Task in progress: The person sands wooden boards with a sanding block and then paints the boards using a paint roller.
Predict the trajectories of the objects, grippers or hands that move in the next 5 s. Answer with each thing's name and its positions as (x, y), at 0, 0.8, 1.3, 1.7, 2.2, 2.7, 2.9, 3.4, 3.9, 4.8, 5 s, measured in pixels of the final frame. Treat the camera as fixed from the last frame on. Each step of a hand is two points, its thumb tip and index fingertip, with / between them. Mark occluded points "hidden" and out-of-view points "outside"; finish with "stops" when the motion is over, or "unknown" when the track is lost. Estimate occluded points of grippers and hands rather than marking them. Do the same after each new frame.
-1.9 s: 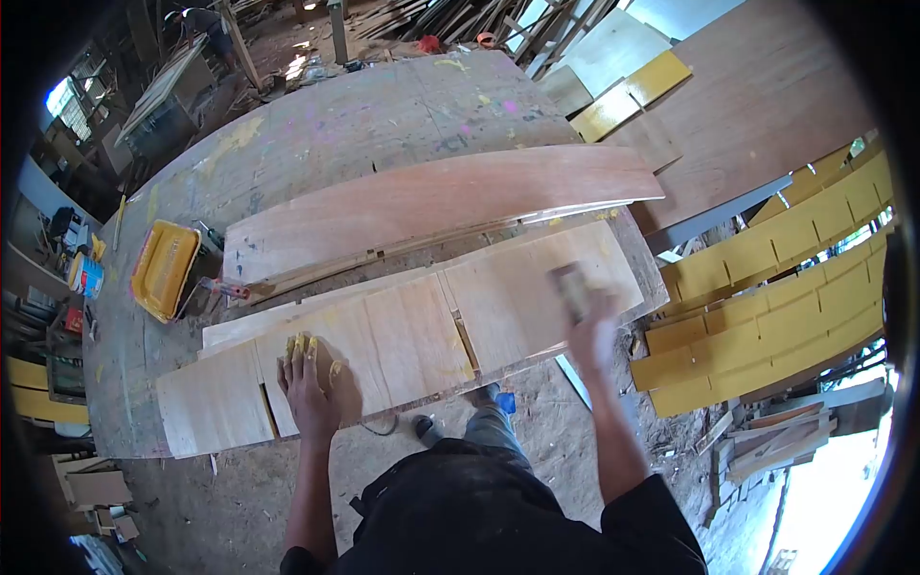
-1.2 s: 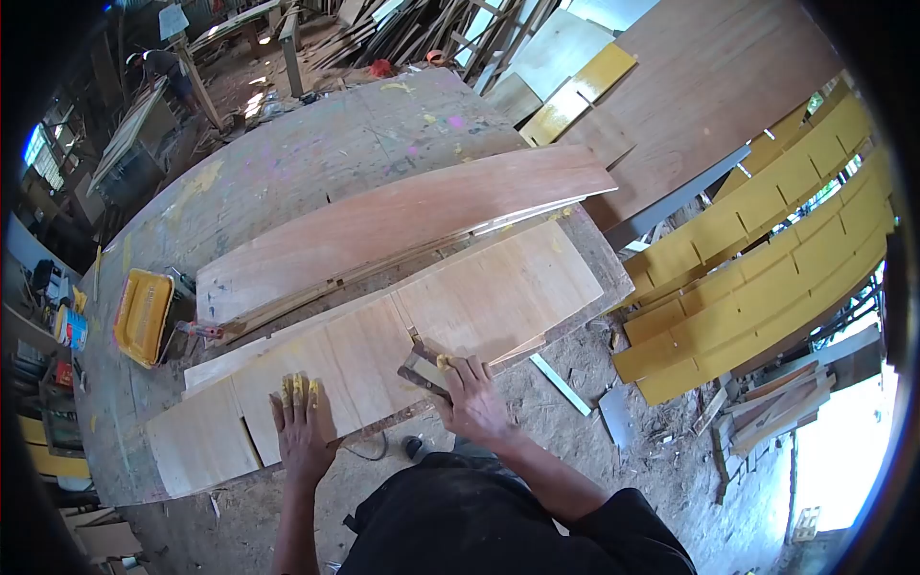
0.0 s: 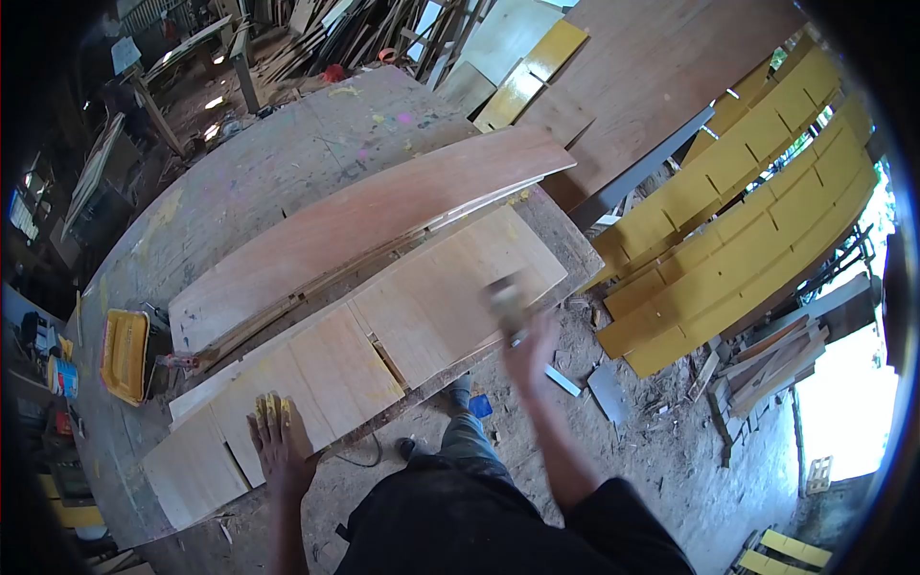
sanding block: (506, 306) (543, 285) (507, 286) (439, 336) (348, 413) (288, 452) (265, 463) (296, 425) (254, 447) (189, 515) (310, 386)
pale plywood board with two slots: (345, 371) (329, 380) (315, 387) (288, 405) (270, 422) (267, 423) (266, 423) (265, 423) (263, 422) (298, 408) (296, 407)
left hand: (320, 448)/(281, 402) (317, 452)/(283, 407) (325, 451)/(278, 399) (228, 474)/(188, 444) (203, 480)/(171, 456) (202, 480)/(172, 456) (202, 480)/(171, 456) (172, 487)/(149, 474) (161, 499)/(168, 494) stops
right hand: (505, 327)/(524, 308) (529, 303)/(549, 290) (501, 304)/(521, 289) (425, 362)/(441, 347) (349, 423)/(358, 415) (291, 470)/(298, 459) (270, 478)/(273, 464) (299, 443)/(301, 425) (265, 466)/(255, 444) (204, 525)/(191, 514) (316, 403)/(316, 386)

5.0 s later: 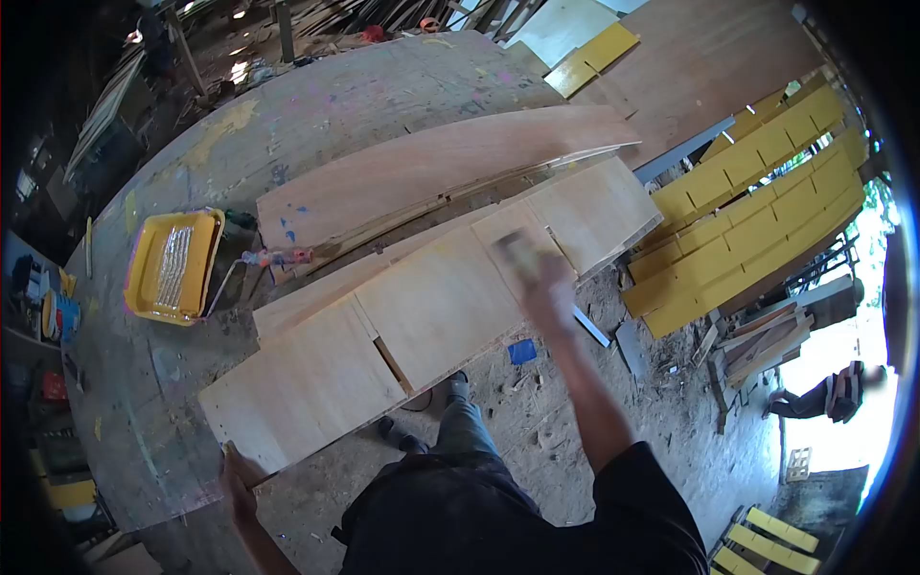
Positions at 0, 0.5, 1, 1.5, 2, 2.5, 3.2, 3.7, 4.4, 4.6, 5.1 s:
sanding block: (520, 257) (597, 197) (638, 175) (630, 171) (602, 202) (561, 233) (456, 281) (464, 285) (536, 199) (404, 352) (287, 457)
pale plywood board with two slots: (448, 302) (474, 275) (490, 267) (496, 262) (486, 273) (453, 294) (452, 303) (445, 305) (436, 318) (438, 315) (431, 319)
left hand: (226, 453)/(236, 443) (373, 336)/(333, 313) (374, 331)/(345, 304) (378, 326)/(347, 302) (375, 324)/(345, 303) (392, 335)/(367, 305) (392, 328)/(355, 303) (321, 366)/(267, 369) (245, 480)/(234, 479) (243, 485)/(236, 479) (225, 501)/(235, 477)
right hand: (520, 275)/(532, 255) (595, 207)/(606, 194) (625, 183)/(637, 176) (627, 175)/(640, 169) (593, 213)/(607, 203) (552, 244)/(572, 226) (469, 295)/(476, 264) (486, 293)/(492, 258) (531, 225)/(542, 211) (432, 362)/(416, 337) (314, 459)/(277, 441)

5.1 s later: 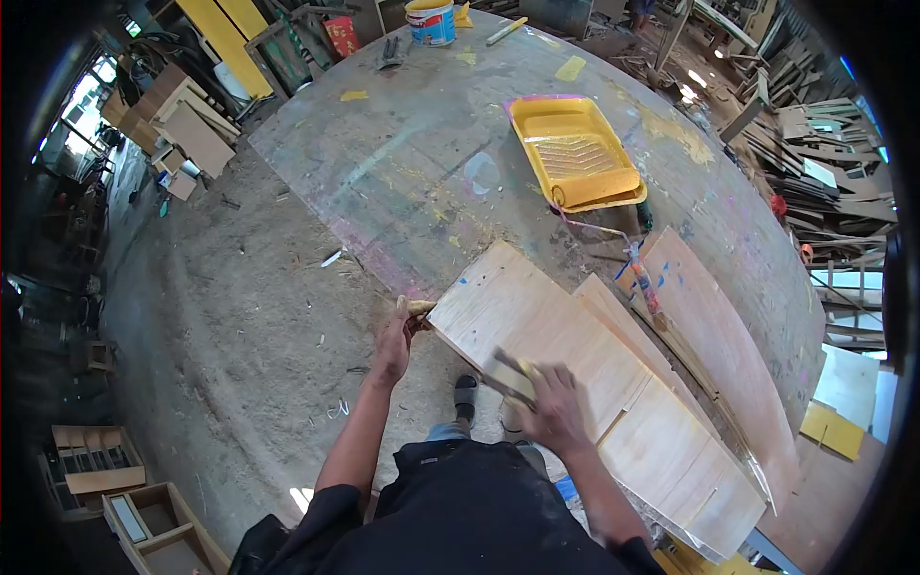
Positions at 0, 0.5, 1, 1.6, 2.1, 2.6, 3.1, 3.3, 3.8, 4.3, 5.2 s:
sanding block: (512, 379) (466, 342) (480, 273) (646, 366) (678, 387) (664, 393) (688, 416) (700, 430) (716, 443) (742, 483) (755, 503)
left hand: (402, 300)/(431, 304) (380, 297)/(429, 305) (391, 305)/(427, 305) (443, 316)/(434, 314) (411, 315)/(405, 305) (198, 364)/(190, 382) (335, 324)/(313, 315) (259, 370)/(260, 369) (533, 415)/(524, 384) (603, 377)/(591, 341) (563, 227)/(531, 181)
right hand: (518, 405)/(529, 369) (476, 372)/(486, 340) (489, 292)/(497, 277) (635, 386)/(645, 367) (657, 392)/(669, 384) (655, 396)/(664, 371) (678, 421)/(692, 412) (690, 434)/(703, 430) (709, 450)/(718, 447) (731, 485)/(752, 483) (757, 501)/(766, 502)

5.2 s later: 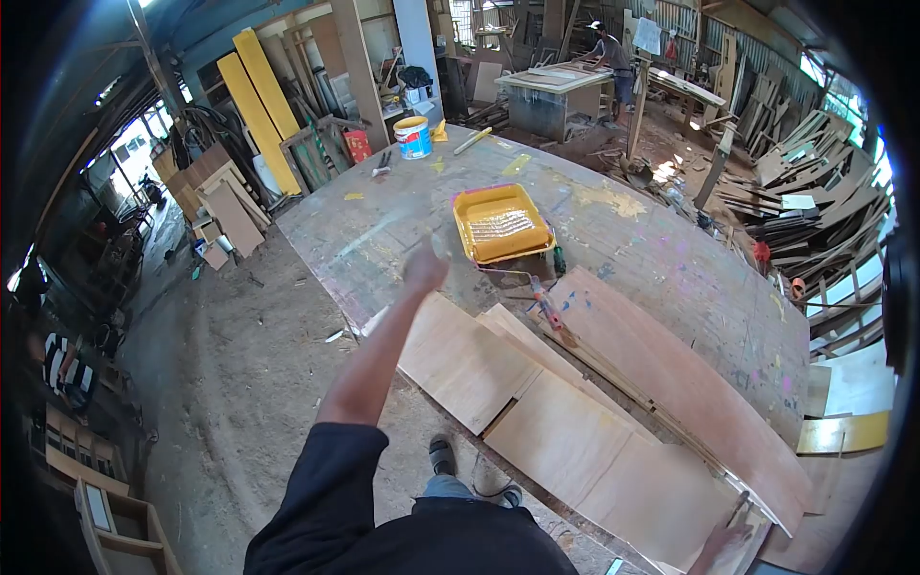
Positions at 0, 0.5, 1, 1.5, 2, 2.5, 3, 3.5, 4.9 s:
sanding block: (737, 515) (733, 499) (711, 498) (692, 498) (741, 536) (705, 557) (717, 565) (728, 558) outside
pale plywood board with two slots: (558, 437) (553, 440) (557, 442) (585, 460) (609, 476) stops
left hand: (446, 255)/(424, 228) (517, 374)/(506, 345) (516, 371)/(509, 343) (519, 378)/(516, 349) (631, 456)/(629, 421) stops
right hand: (740, 512)/(753, 510) (724, 496)/(738, 481) (690, 495)/(716, 483) (697, 501)/(708, 494) (734, 543)/(750, 533) (709, 567)/(724, 556) (724, 566)/(734, 560) (730, 562)/(740, 558) outside

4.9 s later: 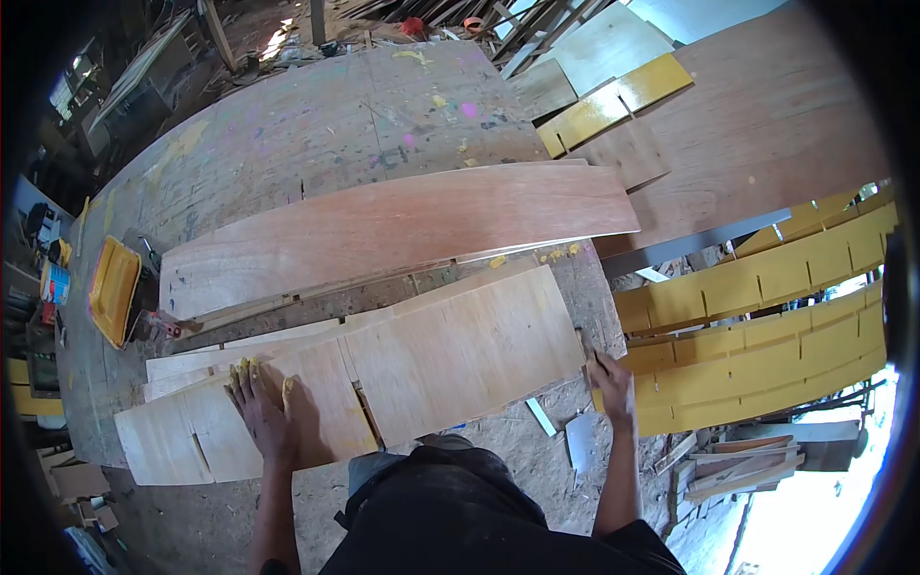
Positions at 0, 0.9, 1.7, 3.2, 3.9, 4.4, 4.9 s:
sanding block: (588, 359) (481, 213) stops
pale plywood board with two slots: (305, 402) (268, 427) (252, 430) (218, 450) (205, 437) (207, 435) (178, 441)
yellow paint roller: (125, 296) (125, 296) (125, 296) (125, 296) (125, 296) (127, 299) (103, 283)
left hand: (286, 384)/(251, 363) (248, 465)/(221, 482) (229, 479)/(228, 484) (183, 487)/(181, 485) (155, 456)/(158, 455) stops
right hand: (588, 365)/(588, 353) (564, 302)/(582, 291) (588, 306)/(594, 308) (179, 379)/(168, 348) (166, 395)/(175, 378) (154, 333)/(156, 315) (107, 305)/(118, 291)

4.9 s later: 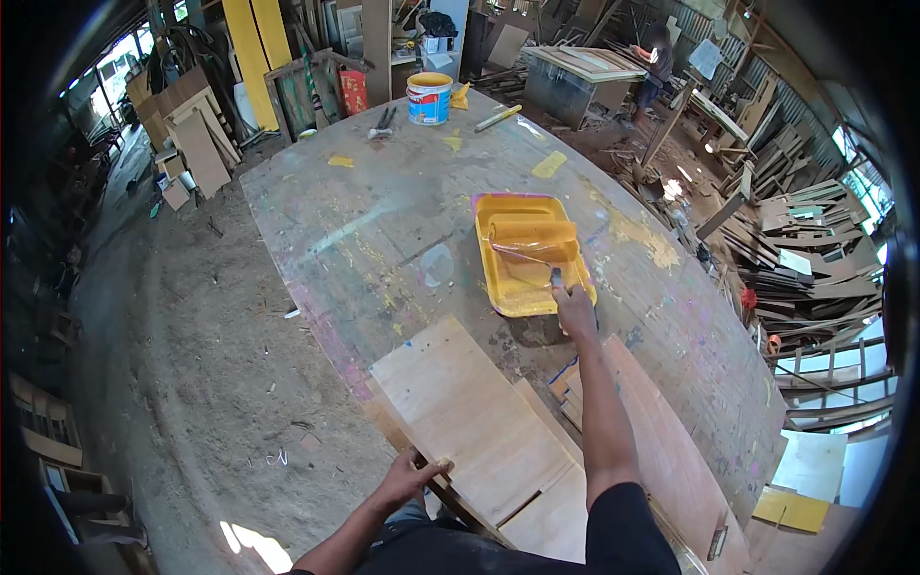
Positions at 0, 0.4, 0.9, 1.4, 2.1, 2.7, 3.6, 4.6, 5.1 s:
pale plywood board with two slots: (546, 525) (539, 512) (543, 519) (545, 523) (545, 523) (546, 524) (547, 527) (555, 535) (564, 536)
yellow paint roller: (532, 231) (520, 219) (524, 226) (531, 234) (534, 250) (539, 279) (536, 262) (556, 253) (591, 406)
right hand: (556, 288)/(567, 293) (534, 259)/(548, 267) (546, 267)/(560, 276) (550, 288)/(564, 293) (561, 307)/(574, 311) (565, 341)/(578, 341) (566, 323)/(575, 324) (579, 338)/(580, 355) (633, 520)/(636, 514)

